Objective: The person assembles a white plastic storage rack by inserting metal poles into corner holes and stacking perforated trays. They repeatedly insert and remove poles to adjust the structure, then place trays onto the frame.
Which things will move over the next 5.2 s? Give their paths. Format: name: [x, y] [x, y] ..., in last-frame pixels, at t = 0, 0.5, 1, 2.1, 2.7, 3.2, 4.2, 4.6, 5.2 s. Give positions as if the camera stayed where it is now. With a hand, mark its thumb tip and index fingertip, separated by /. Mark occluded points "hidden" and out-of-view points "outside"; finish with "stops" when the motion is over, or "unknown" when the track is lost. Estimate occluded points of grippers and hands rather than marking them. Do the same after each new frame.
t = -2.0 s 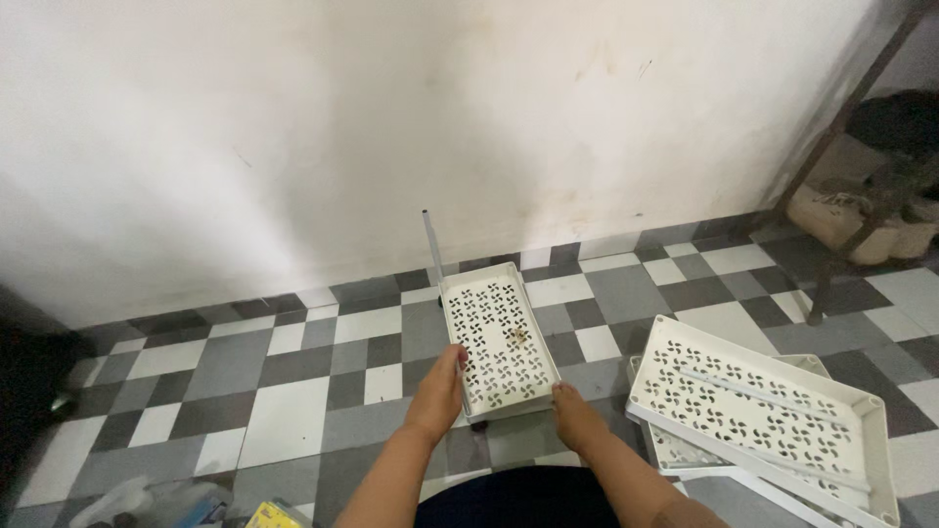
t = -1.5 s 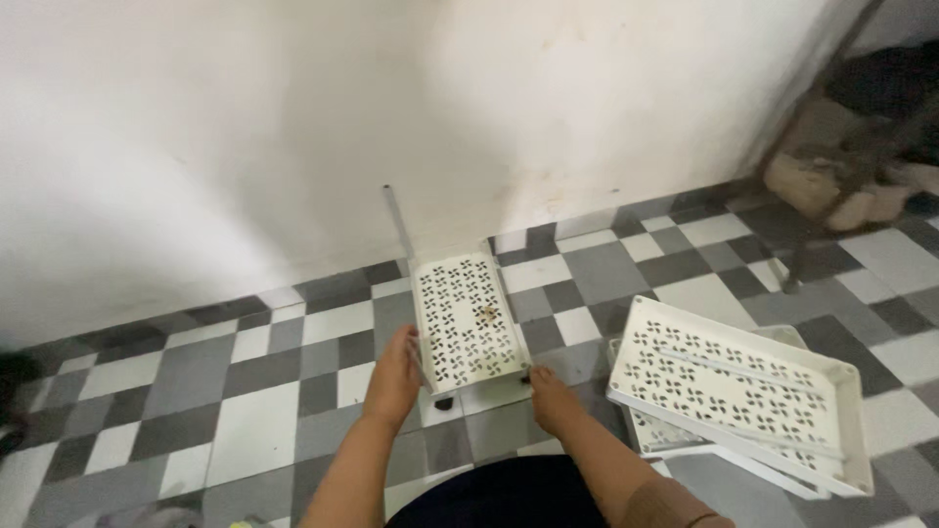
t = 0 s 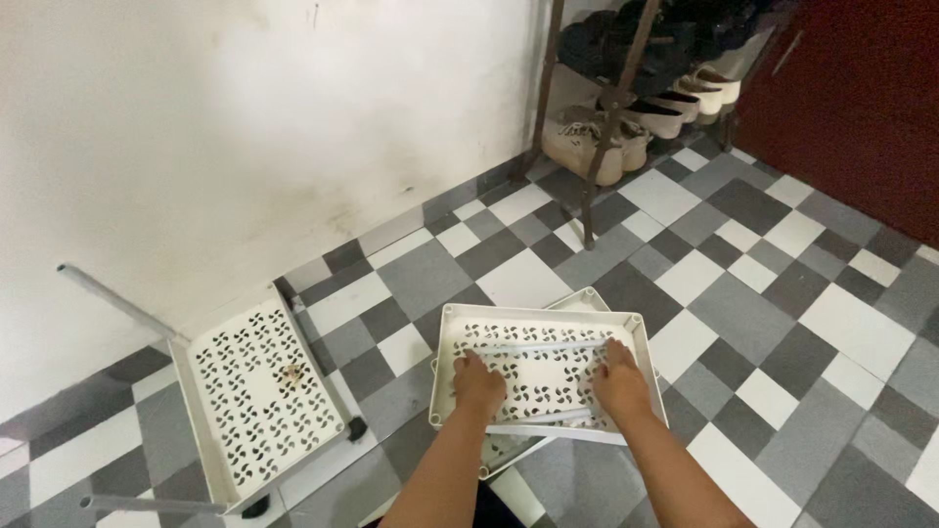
white wheeled rack base: [261, 396] [261, 396] [261, 396] [263, 394] [257, 396] [260, 395] [264, 391] [242, 401] [241, 412]
grey metal pole: [540, 346] [411, 322] [277, 357] [308, 403] [301, 418] [301, 418] [305, 413] [281, 460] [188, 524]
left hand: [495, 373]/[464, 350] [370, 359]/[331, 340] [207, 370]/[189, 372] [300, 403]/[293, 385] [298, 418]/[286, 401] [297, 417]/[287, 402] [303, 402]/[292, 397] [269, 446]/[263, 432] [210, 527]/[190, 512]
right hand: [603, 367]/[612, 338] [494, 326]/[499, 293] [383, 353]/[395, 321] [351, 422]/[361, 414] [345, 432]/[352, 424] [350, 433]/[354, 426] [349, 429]/[352, 418] [338, 459]/[338, 450] outside/[260, 509]

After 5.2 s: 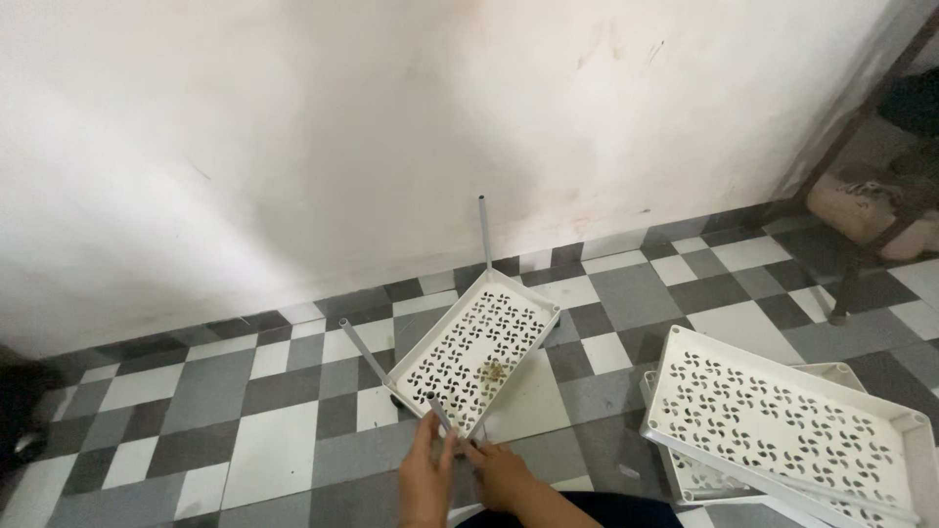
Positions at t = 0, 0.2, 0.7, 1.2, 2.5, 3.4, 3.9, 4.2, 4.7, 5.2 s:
white wheeled rack base: [474, 353] [472, 349] [491, 369] [491, 349] stops
grey metal pole: [445, 421] [442, 414] [415, 425] [395, 364] stops
grey metal pole: [814, 491] [814, 491] hidden hidden [812, 451] [610, 319] [601, 311] [601, 315] hidden hidden
white perforated tray: [789, 431] [789, 431] [789, 431] [789, 431] [829, 430] [789, 424] stops
left hand: [453, 432]/[437, 414] [456, 421]/[446, 417] [427, 444]/[424, 436] [409, 381]/[407, 382] [698, 447]/[679, 414] [605, 304]/[600, 276] [605, 304]/[605, 288] [605, 307]/[603, 290] [596, 309]/[599, 291] [589, 320]/[598, 297]
right hand: [477, 479]/[463, 440] [483, 465]/[468, 434] [572, 402]/[542, 377] [589, 396]/[568, 355] [873, 501]/[868, 483] [593, 357]/[597, 349] [583, 353]/[586, 349] [584, 354]/[587, 351] [575, 354]/[579, 352] [575, 355]/[575, 354]

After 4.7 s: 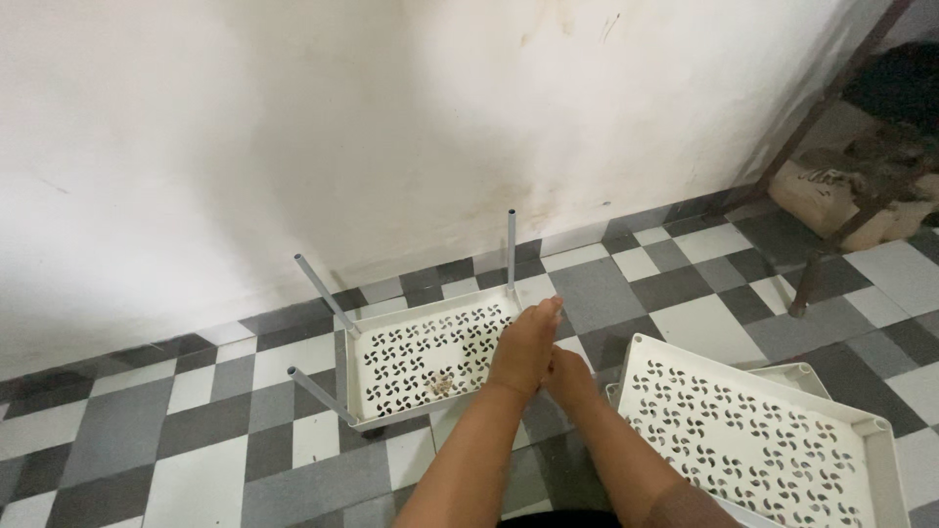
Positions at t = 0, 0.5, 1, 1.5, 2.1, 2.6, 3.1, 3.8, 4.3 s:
white wheeled rack base: [439, 359] [439, 359] [439, 359] [450, 351] [457, 385] [464, 394] [457, 408] stops
grey metal pole: [321, 395] [321, 395] [321, 395] [329, 387] [336, 450] [342, 454] [335, 468] stops
grey metal pole: hidden hidden hidden [552, 345] [571, 374] [581, 382] [578, 393] stops
white perforated tray: [753, 437] [753, 437] [753, 437] [753, 437] [753, 437] [753, 437] [749, 433] [746, 423] [805, 406]
left hand: [554, 323]/[557, 303] [548, 333]/[556, 307] [557, 336]/[557, 305] [318, 360]/[304, 345] [316, 433]/[313, 419] [323, 441]/[312, 424] [583, 447]/[571, 429] [625, 428]/[611, 413] [663, 408]/[637, 382]
right hand: [538, 362]/[542, 359] [538, 361]/[539, 359] [539, 355]/[539, 362] [558, 328]/[566, 319] [581, 350]/[586, 344] [586, 361]/[591, 357] [820, 460]/[852, 438] [894, 522]/[898, 496] outside

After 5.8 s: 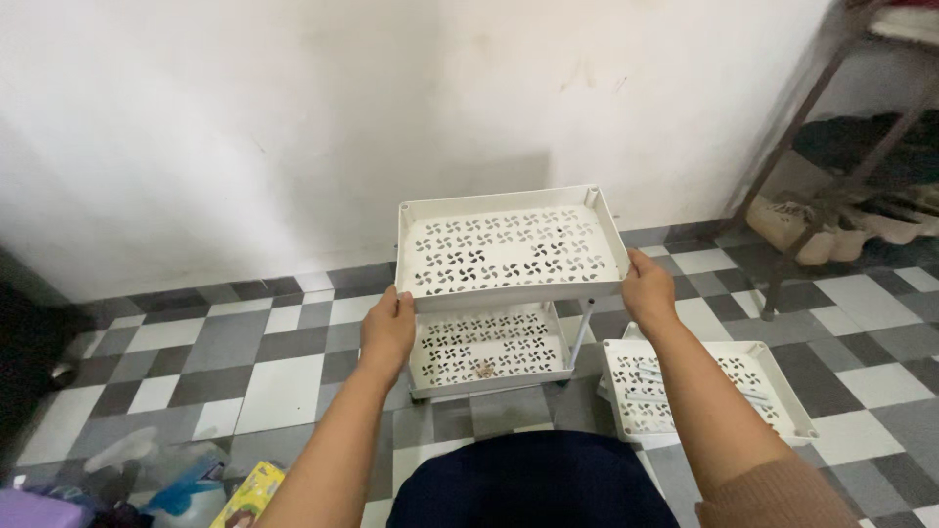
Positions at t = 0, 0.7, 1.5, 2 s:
white perforated tray: [509, 246] [486, 256] [487, 266] [490, 267]
left hand: [407, 296]/[405, 295] [384, 300]/[381, 293] [386, 315]/[384, 307] [384, 311]/[394, 320]
right hand: [633, 263]/[628, 249] [609, 270]/[603, 257] [600, 278]/[594, 267] [605, 284]/[597, 290]

